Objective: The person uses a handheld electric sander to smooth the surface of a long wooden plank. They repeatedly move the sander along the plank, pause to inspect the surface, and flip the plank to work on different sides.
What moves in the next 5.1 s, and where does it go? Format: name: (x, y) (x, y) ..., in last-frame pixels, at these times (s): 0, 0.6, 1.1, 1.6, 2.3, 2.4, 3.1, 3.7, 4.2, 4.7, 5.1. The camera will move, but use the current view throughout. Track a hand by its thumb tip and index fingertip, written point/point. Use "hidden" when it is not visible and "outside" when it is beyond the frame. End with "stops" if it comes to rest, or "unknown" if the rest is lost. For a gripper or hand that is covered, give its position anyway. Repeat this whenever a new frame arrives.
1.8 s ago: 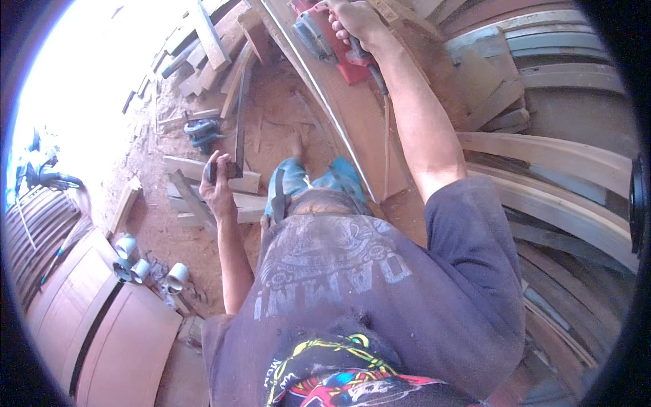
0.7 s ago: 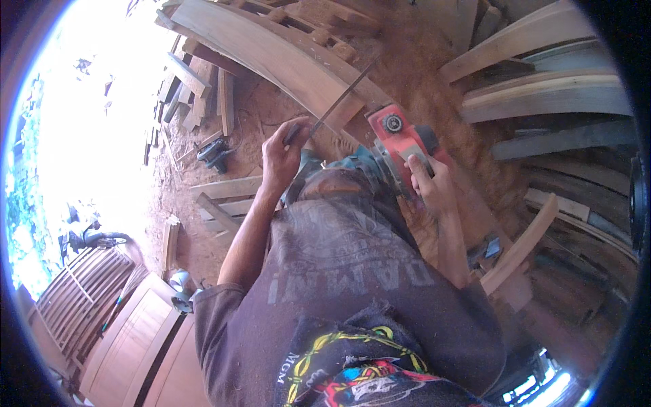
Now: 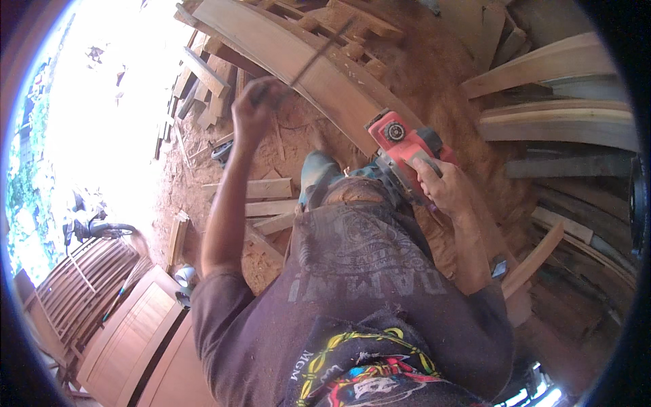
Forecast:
red electric hand planer: (409, 156) (310, 64) (237, 29) (401, 143) (433, 183) (432, 183) (431, 179) stops
metal try square with dark handle: (307, 67) (235, 65) (181, 102) (239, 31) (231, 89) (224, 107) (291, 163) (345, 173) (352, 184) (315, 166) (263, 159)
long planed wooden plank: (300, 63) (300, 63) (300, 63) (304, 75) (315, 55) (307, 57) (287, 79) (295, 88) (302, 93) (301, 84) (301, 84)
left hand: (276, 91)/(277, 81) (210, 89)/(212, 85) (168, 110)/(172, 113) (258, 81)/(288, 32) (254, 116)/(230, 98) (245, 125)/(224, 116) (307, 151)/(304, 156) (354, 159)/(350, 163) (358, 159)/(355, 158) (329, 150)/(319, 149) (317, 175)/(298, 162)
right hand: (417, 163)/(419, 174) (310, 60)/(320, 78) (222, 12)/(233, 26) (416, 144)/(407, 163) (447, 178)/(436, 192) (447, 178)/(437, 192) (452, 174)/(440, 189) (451, 169)/(442, 184) (445, 174)/(438, 187) stops

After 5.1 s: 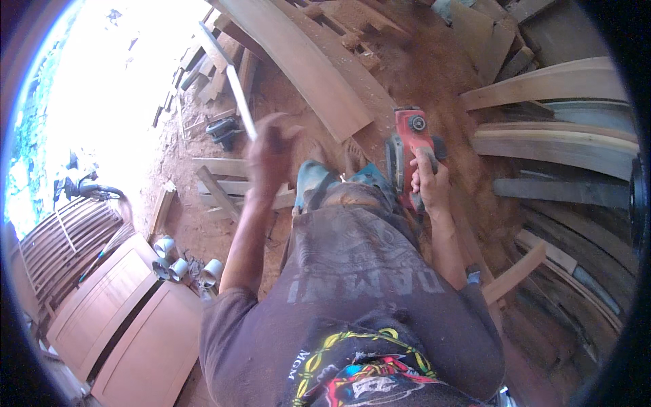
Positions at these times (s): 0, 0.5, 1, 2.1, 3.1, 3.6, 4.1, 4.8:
red electric hand planer: (413, 153) (413, 152) (414, 152) (306, 55) (359, 110) (299, 35) (347, 113) (375, 126)
metal try square with dark handle: (245, 114) (308, 121) (289, 111) (251, 137) (324, 142) (328, 140) (267, 188) (272, 195)
left hand: (295, 136)/(278, 120) (351, 133)/(344, 116) (248, 123)/(247, 102) (226, 164)/(229, 156) (333, 131)/(331, 118) (334, 134)/(330, 116) (257, 164)/(256, 159) (252, 173)/(256, 171)
right hand: (419, 152)/(413, 166) (417, 148)/(411, 163) (418, 149)/(410, 162) (298, 35)/(298, 50) (365, 101)/(370, 119) (287, 15)/(289, 37) (354, 104)/(363, 124) (387, 118)/(394, 143)

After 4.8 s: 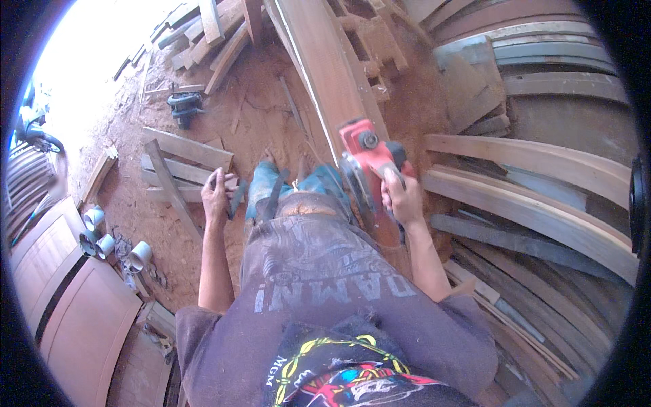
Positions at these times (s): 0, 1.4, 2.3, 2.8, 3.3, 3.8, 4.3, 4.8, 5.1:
red electric hand planer: (373, 170) (385, 221) (338, 108) (373, 180) (348, 83) (323, 61) (321, 75) (321, 75) (368, 185)
metal try square with dark handle: (236, 198) (336, 139) (246, 116) (315, 48) (246, 66) (213, 83) (216, 108) (210, 107) (266, 113)
left hand: (222, 170)/(224, 168) (312, 144)/(317, 134) (216, 136)/(219, 122) (286, 51)/(289, 46) (212, 83)/(216, 76) (186, 106)/(189, 99) (193, 130)/(194, 124) (184, 126)/(187, 119) (238, 126)/(242, 114)
right hand: (388, 168)/(383, 190) (392, 228)/(379, 231) (343, 89)/(341, 108) (384, 187)/(381, 204) (357, 73)/(358, 97) (334, 51)/(337, 73) (330, 62)/(333, 85) (328, 60)/(326, 78) (377, 194)/(371, 202)

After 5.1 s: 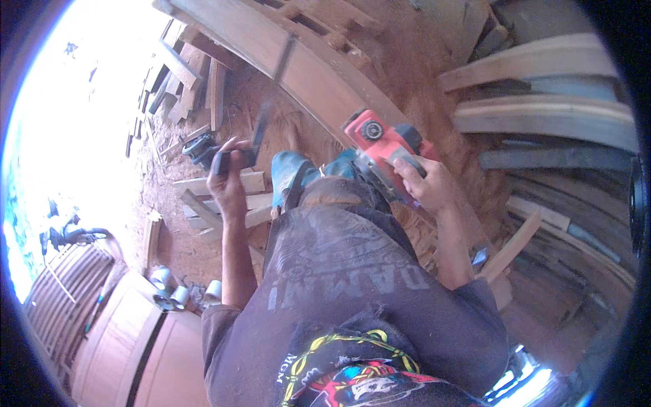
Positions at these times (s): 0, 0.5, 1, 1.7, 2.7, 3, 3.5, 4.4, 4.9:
red electric hand planer: (388, 155) (416, 177) (406, 167) (354, 102) (360, 126) (328, 94) outside outside (294, 57)
metal try square with dark handle: (259, 130) (344, 119) (319, 100) (264, 38) (207, 123) (210, 118) (182, 113) (151, 74) outside
left hand: (239, 154)/(239, 142) (314, 142)/(316, 133) (285, 117)/(286, 106) (229, 65)/(230, 58) (190, 151)/(191, 145) (194, 147)/(195, 142) (167, 142)/(169, 139) (131, 99)/(134, 95) (169, 13)/(173, 8)
right hand: (398, 160)/(399, 169) (420, 183)/(412, 184) (411, 171)/(408, 181) (365, 107)/(364, 116) (375, 131)/(382, 148) (342, 97)/(354, 117) outside outside/(235, 6) (305, 56)/(315, 76)

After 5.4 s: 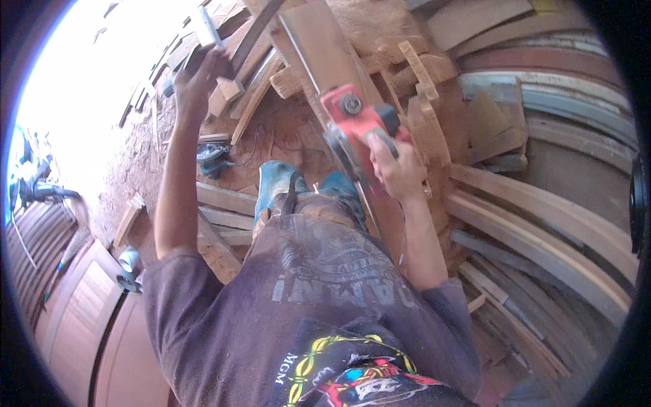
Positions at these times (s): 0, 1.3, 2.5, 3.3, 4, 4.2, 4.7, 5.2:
red electric hand planer: (362, 135) (329, 34) (421, 281) (430, 333) stops
metal try square with dark handle: (247, 46) (320, 153) (356, 239) (377, 321) (391, 335) (394, 330) (381, 322) (398, 324)
long planed wooden plank: (356, 137) (356, 137) (392, 223) (427, 328) (447, 316) (454, 309) (417, 307) (454, 283)
left hand: (212, 56)/(215, 48) (358, 172)/(339, 155) (374, 236)/(369, 227) (394, 323)/(396, 283) (417, 351)/(418, 312) (412, 343)/(415, 310) (375, 342)/(381, 311) (433, 332)/(435, 300)
right hand: (373, 139)/(372, 155) (341, 8)/(339, 32) (430, 291)/(421, 294) (417, 289)/(434, 267) (447, 334)/(466, 304) (447, 335)/(470, 296) (422, 338)/(455, 299) (464, 320)/(481, 283)

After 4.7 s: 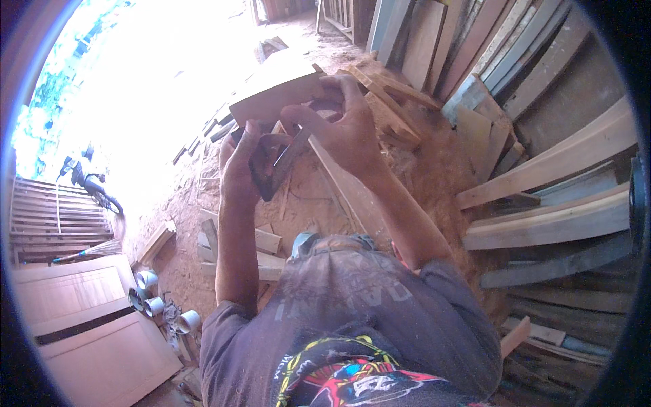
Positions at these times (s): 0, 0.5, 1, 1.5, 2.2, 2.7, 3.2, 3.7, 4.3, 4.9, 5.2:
red electric hand planer: (397, 254) (397, 254) (397, 254) (397, 254) (397, 254) (397, 254) (397, 254) (404, 244) (330, 166) (336, 170) (341, 165)
metal try square with dark handle: (283, 168) (299, 166) (306, 159) (286, 171) (291, 174) (279, 210) (313, 228) (309, 217) (299, 248) (330, 229) (323, 227)
long planed wooden plank: (275, 81) (298, 70) (295, 68) (279, 87) (289, 75) (288, 116) (321, 133) (303, 130) stops
left hand: (247, 121)/(267, 120) (304, 111)/(309, 99) (323, 106)/(322, 87) (262, 129)/(270, 124) (284, 115)/(293, 109) (290, 160)/(299, 156) (364, 225)/(335, 194) (357, 227)/(332, 191) (309, 240)/(287, 228) (370, 230)/(344, 200) (368, 229)/(344, 200)
right hand: (289, 113)/(317, 82) (333, 89)/(346, 73) (348, 77)/(357, 68) (288, 121)/(312, 90) (308, 105)/(328, 80) (331, 162)/(345, 135) (420, 236)/(431, 225) (422, 269)/(414, 279) (343, 147)/(351, 167) (366, 176)/(366, 177) (381, 172)/(387, 193)

